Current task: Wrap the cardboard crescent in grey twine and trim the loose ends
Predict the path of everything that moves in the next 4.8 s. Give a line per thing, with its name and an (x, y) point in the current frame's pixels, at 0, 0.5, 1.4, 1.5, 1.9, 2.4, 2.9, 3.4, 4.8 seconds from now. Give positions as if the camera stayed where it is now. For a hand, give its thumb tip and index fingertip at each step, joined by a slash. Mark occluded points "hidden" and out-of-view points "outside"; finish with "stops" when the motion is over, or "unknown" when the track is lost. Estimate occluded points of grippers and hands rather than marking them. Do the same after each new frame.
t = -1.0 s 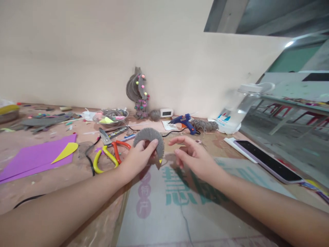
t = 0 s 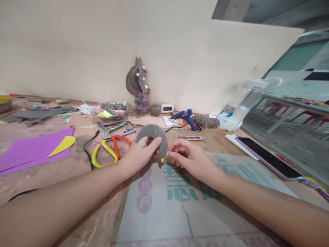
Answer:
right hand: (169, 153)/(171, 152) (174, 147)/(173, 149) (173, 141)/(171, 146) (170, 144)/(170, 149) (182, 130)/(180, 138) (176, 146)/(174, 140) (168, 155)/(169, 157) (169, 152)/(170, 156) (186, 134)/(181, 133)

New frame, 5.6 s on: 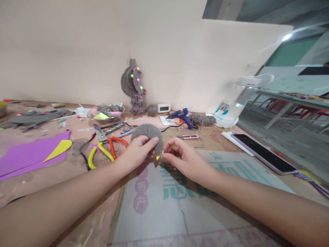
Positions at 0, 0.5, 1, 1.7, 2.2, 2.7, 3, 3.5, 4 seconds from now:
grey twine-wrapped cardboard crescent: (151, 131) (152, 133) (164, 128) (163, 133) (158, 132) (155, 132) stops
left hand: (160, 138)/(154, 151) (162, 139)/(155, 152) (164, 151)/(168, 144) (164, 152)/(168, 148) (163, 142)/(156, 154) (160, 140)/(153, 153) (159, 140)/(153, 152) (160, 140)/(154, 152) (160, 141)/(155, 155)
right hand: (164, 154)/(165, 152) (165, 147)/(166, 149) (172, 142)/(176, 149) (171, 144)/(175, 151) (165, 149)/(172, 158) (170, 152)/(165, 149) (167, 155)/(161, 152) (166, 158)/(162, 152) (166, 158)/(162, 154)

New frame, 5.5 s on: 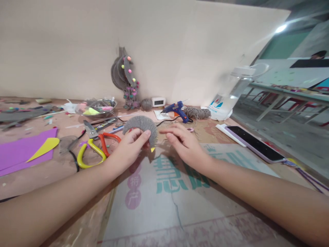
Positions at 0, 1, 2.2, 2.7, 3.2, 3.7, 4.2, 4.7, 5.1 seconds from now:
grey twine-wrapped cardboard crescent: (144, 123) (155, 128) (140, 118) (140, 118) (141, 117) (141, 119) stops
blue hot glue gun: (176, 108) (176, 108) (176, 108) (176, 108) (176, 108) (174, 108) (185, 99) (185, 137) (184, 138)
left hand: (151, 130)/(146, 143) (154, 141)/(158, 150) (145, 127)/(147, 132) (144, 126)/(145, 132) (145, 127)/(142, 138) (146, 128)/(143, 138) (146, 128)/(143, 137) (146, 129)/(144, 136) (146, 129)/(144, 135)
right hand: (168, 135)/(162, 137) (164, 145)/(159, 145) (192, 146)/(181, 141) (204, 119)/(201, 120) (201, 112)/(197, 110) (173, 115)/(176, 114) (180, 110)/(177, 110) (179, 145)/(180, 143) (178, 145)/(180, 145)

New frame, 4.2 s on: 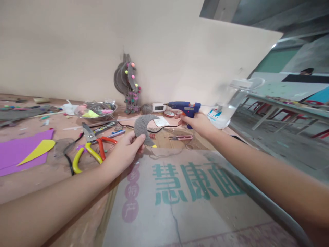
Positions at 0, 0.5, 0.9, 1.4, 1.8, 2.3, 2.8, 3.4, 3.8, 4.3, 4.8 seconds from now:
blue hot glue gun: (186, 107) (185, 146) (184, 147) (182, 148) (182, 149) (182, 149) (183, 147) (184, 145) (186, 143) (185, 145) (183, 147)
right hand: (180, 117)/(177, 117) (179, 153)/(180, 151) (177, 153)/(180, 153) (176, 154)/(176, 152) (176, 154)/(176, 151) (176, 154)/(176, 152) (177, 153)/(175, 149) (177, 151)/(175, 147) (179, 148)/(177, 147) (177, 151)/(173, 147) (175, 152)/(173, 147)

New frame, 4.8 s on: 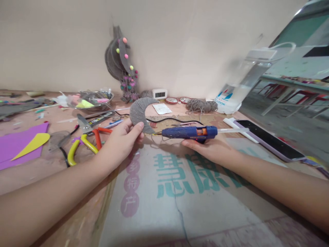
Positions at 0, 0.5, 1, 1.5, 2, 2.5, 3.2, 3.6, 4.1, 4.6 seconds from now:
grey twine-wrapped cardboard crescent: (137, 111) (137, 111) (137, 111) (137, 111) (137, 110) (137, 110) (140, 120) (145, 119) (147, 120) (144, 114)
blue hot glue gun: (190, 133) (190, 133) (190, 134) (190, 130) (224, 72) (175, 100) stops
left hand: (146, 123)/(143, 129) (146, 123)/(143, 129) (147, 123)/(142, 130) (146, 123)/(142, 130) (146, 122)/(141, 130) (146, 123)/(142, 132) (147, 125)/(143, 111) (159, 139)/(156, 129) (161, 146)/(155, 133) (158, 141)/(151, 132)
right hand: (180, 140)/(177, 135) (180, 140)/(179, 139) (181, 141)/(181, 138) (181, 137)/(180, 133) (210, 81)/(204, 98) (173, 105)/(176, 106) (162, 148)/(162, 150) (165, 130)/(165, 134) (169, 126)/(170, 130) (176, 131)/(176, 135)

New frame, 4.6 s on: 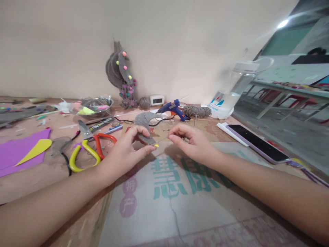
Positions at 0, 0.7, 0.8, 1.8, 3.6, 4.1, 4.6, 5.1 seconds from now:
grey twine-wrapped cardboard crescent: (141, 121) (143, 122) (144, 122) (147, 125) (144, 126) stops
small pink thread snips: (181, 130) (181, 130) (181, 130) (181, 130) (183, 111) (211, 120) (165, 144) (161, 150)
left hand: (154, 146)/(148, 137) (155, 147)/(150, 139) (155, 148)/(149, 139) (158, 156)/(151, 143) (148, 134)/(146, 118) (148, 133)/(144, 118) (149, 134)/(148, 117) (149, 136)/(149, 117)
right hand: (171, 136)/(171, 140) (174, 131)/(169, 128) (170, 135)/(168, 132) (162, 145)/(162, 149) (185, 118)/(182, 115) (209, 112)/(207, 113) (164, 149)/(163, 143) (160, 156)/(162, 147)

